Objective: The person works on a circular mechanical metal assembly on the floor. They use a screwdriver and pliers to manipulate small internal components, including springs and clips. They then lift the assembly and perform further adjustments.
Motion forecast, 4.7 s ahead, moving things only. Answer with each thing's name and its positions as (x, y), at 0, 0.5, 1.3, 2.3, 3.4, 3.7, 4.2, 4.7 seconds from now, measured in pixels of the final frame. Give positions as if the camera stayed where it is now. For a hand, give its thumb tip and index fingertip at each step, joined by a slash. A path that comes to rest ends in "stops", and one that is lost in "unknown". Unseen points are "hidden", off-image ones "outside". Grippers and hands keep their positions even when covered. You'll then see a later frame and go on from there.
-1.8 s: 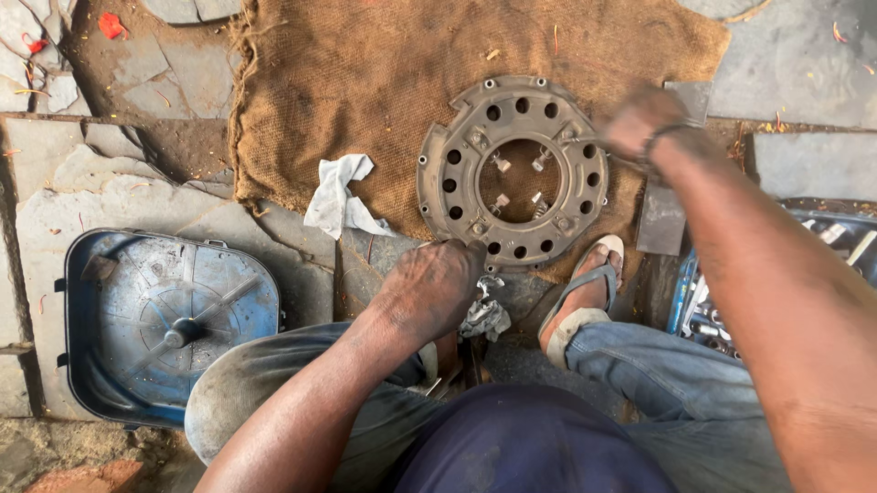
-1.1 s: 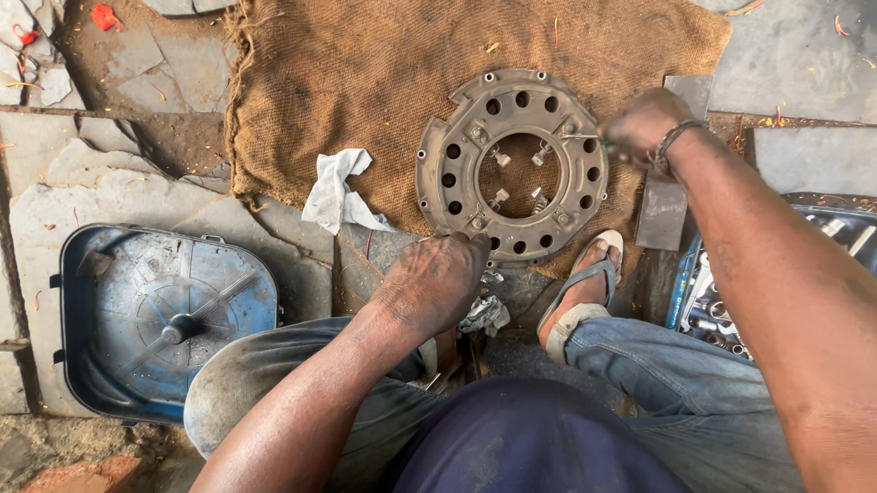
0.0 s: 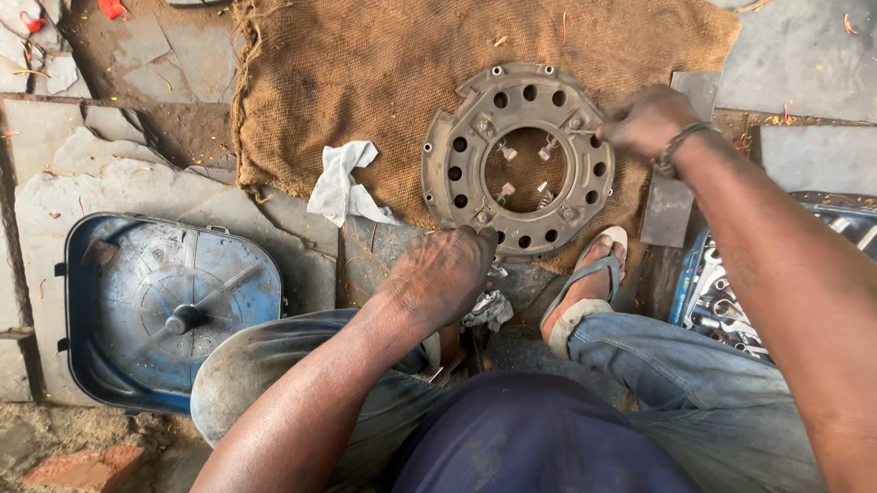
green-handled screwdriver: (598, 131) (593, 132) (600, 130) (586, 126) (599, 123) (574, 125) (606, 139) (609, 135)
right hand: (597, 136)/(605, 136) (596, 128)/(608, 125) (608, 129)/(620, 142) (590, 138)/(611, 146) (608, 127)/(619, 140) (596, 142)/(607, 150) (617, 163)/(615, 143) (629, 146)/(621, 136)

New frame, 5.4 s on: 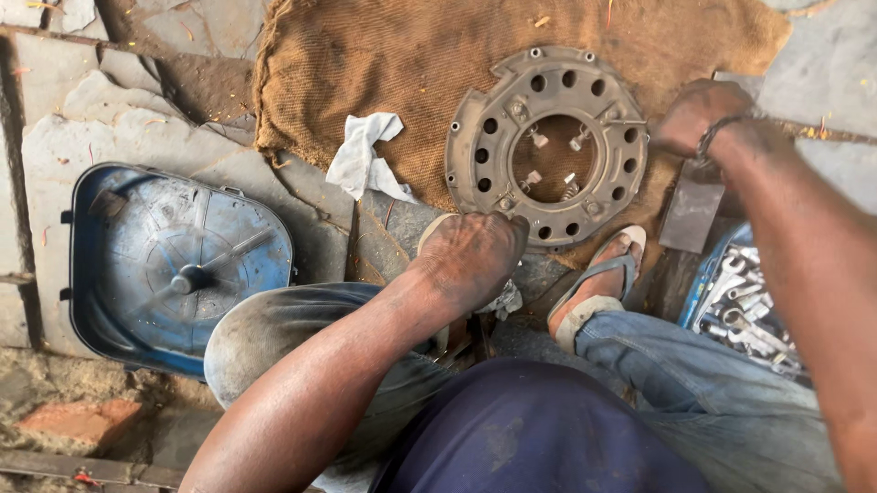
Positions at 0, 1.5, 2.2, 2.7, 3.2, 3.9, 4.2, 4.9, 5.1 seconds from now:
green-handled screwdriver: (644, 123) (606, 124) (632, 130) (631, 123) (630, 116) (625, 128) (614, 130) (632, 124) (626, 126)
right hand: (649, 125)/(669, 131) (639, 132)/(646, 143) (638, 139)/(647, 136) (629, 135)/(629, 133) (650, 128)/(652, 128) (636, 139)/(638, 140) (645, 126)/(636, 120) (642, 119)/(655, 122) (644, 132)/(645, 132)

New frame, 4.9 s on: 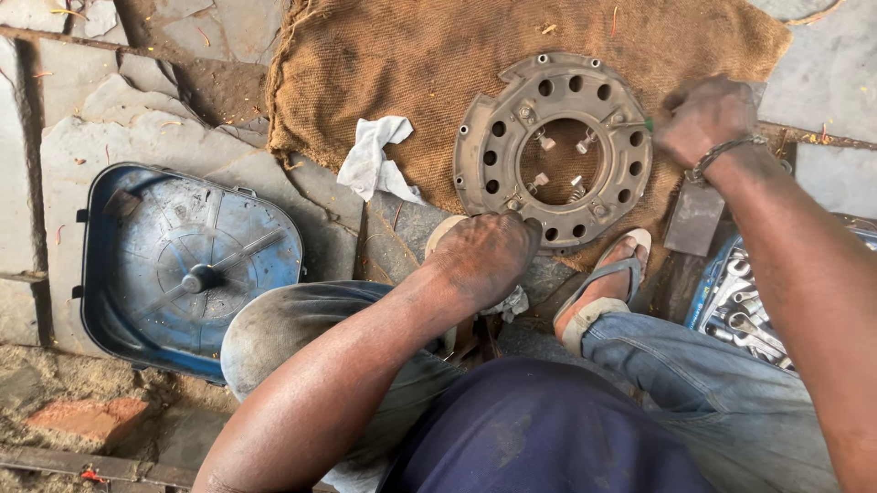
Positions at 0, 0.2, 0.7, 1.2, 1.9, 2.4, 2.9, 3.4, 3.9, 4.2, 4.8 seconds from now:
green-handled screwdriver: (645, 125) (640, 126) (657, 156) (863, 186) (840, 173) (786, 171) (715, 180) (682, 138) (696, 140) (708, 134) (644, 192)
left hand: (507, 251)/(514, 241) (510, 251)/(514, 239) (507, 239)/(510, 233) (557, 225)/(552, 207) (609, 144)/(604, 130) (577, 155)/(573, 145) (555, 181)/(547, 171) (544, 189)/(544, 187) (550, 188)/(552, 182) (545, 194)/(550, 188) (543, 191)/(554, 189)
right hand: (655, 119)/(668, 122) (658, 131)/(658, 132) (680, 177)/(674, 155) (864, 212)/outside (861, 203)/(869, 177) (803, 204)/(813, 170) (694, 164)/(715, 162) (666, 129)/(686, 138) (690, 134)/(707, 139) (714, 124)/(726, 127) (665, 197)/(677, 207)

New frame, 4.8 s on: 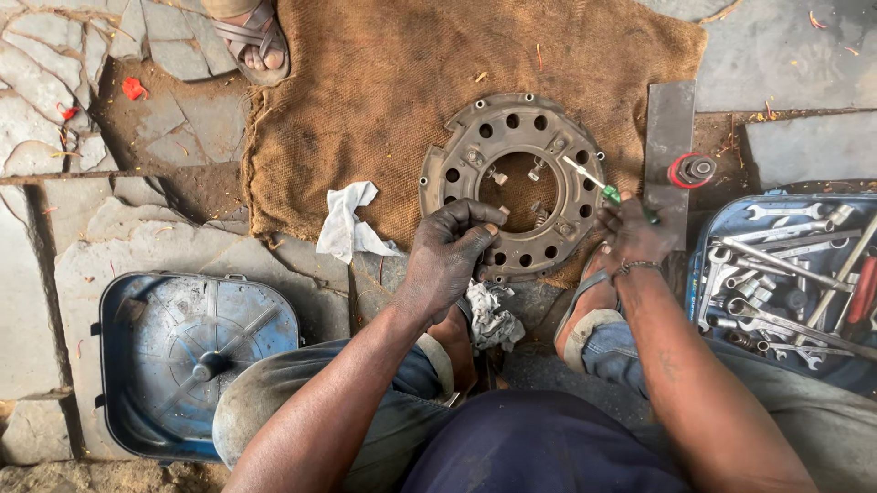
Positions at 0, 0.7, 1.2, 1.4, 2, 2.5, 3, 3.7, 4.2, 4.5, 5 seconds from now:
green-handled screwdriver: (607, 192) (568, 206) (573, 192) (583, 200) (567, 196) (570, 194) (559, 176) (553, 202) (535, 182) (551, 194) (538, 188)
left hand: (491, 227)/(502, 222) (494, 229)/(506, 226) (494, 237)/(504, 236) (496, 234)/(507, 233) (496, 234)/(506, 233) (492, 236)/(505, 233) (497, 236)/(507, 234) (491, 233)/(500, 235) (488, 234)/(497, 236) stops
right hand: (627, 193)/(642, 199) (587, 219)/(559, 227) (573, 201)/(572, 214) (582, 211)/(570, 222) (565, 202)/(557, 212) (576, 203)/(575, 192) (553, 186)/(553, 181) (556, 204)/(545, 201) (541, 189)/(518, 192) (542, 197)/(547, 229) (533, 197)/(512, 204)

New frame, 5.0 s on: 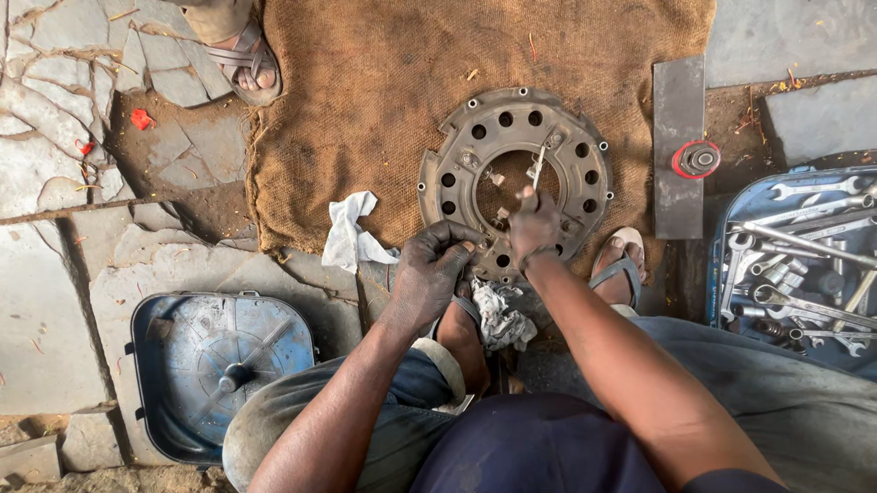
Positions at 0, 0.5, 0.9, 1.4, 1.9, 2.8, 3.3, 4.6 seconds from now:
green-handled screwdriver: (536, 182) (543, 191) (550, 192) (549, 190) (550, 183) (556, 189) (577, 187) (585, 116)
left hand: (470, 244)/(482, 243) (469, 247)/(479, 246) (469, 250)/(477, 247) (469, 250)/(478, 251) (467, 255)/(476, 255) (467, 254)/(477, 254) (469, 255)/(477, 256) (448, 253)/(451, 260)
right hand: (531, 192)/(511, 201) (544, 198)/(529, 207) (547, 195)/(554, 189) (553, 191)/(531, 199) (546, 193)/(530, 201) (557, 204)/(564, 194) (582, 197)/(600, 170) (601, 119)/(604, 123)

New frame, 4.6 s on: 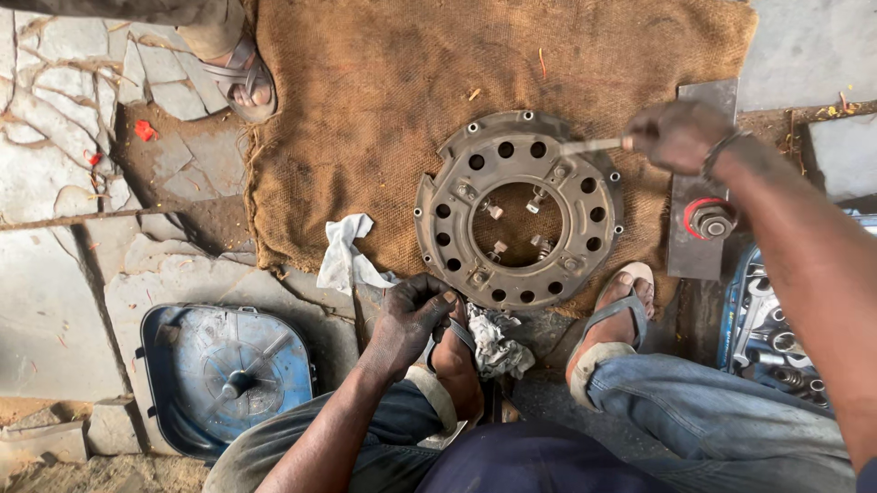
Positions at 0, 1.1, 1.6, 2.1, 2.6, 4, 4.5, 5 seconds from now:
green-handled screwdriver: (614, 144) (669, 234) (677, 257) (685, 280) (693, 304) (701, 302) (684, 244) (667, 249)
small metal spring: (454, 294) outside (216, 488) (293, 474) stops
small metal clip: hidden hidden hidden hidden hidden hidden (275, 417) (303, 471)
left hand: (450, 295)/(454, 301) (102, 450)/(89, 432) (281, 398)/(284, 397) (271, 400)/(283, 395) (453, 354)/(441, 307) (517, 270)/(513, 253) (301, 371)/(293, 363) (298, 388)/(302, 386)
right hand: (631, 150)/(636, 151) (618, 323)/(622, 293) unknown

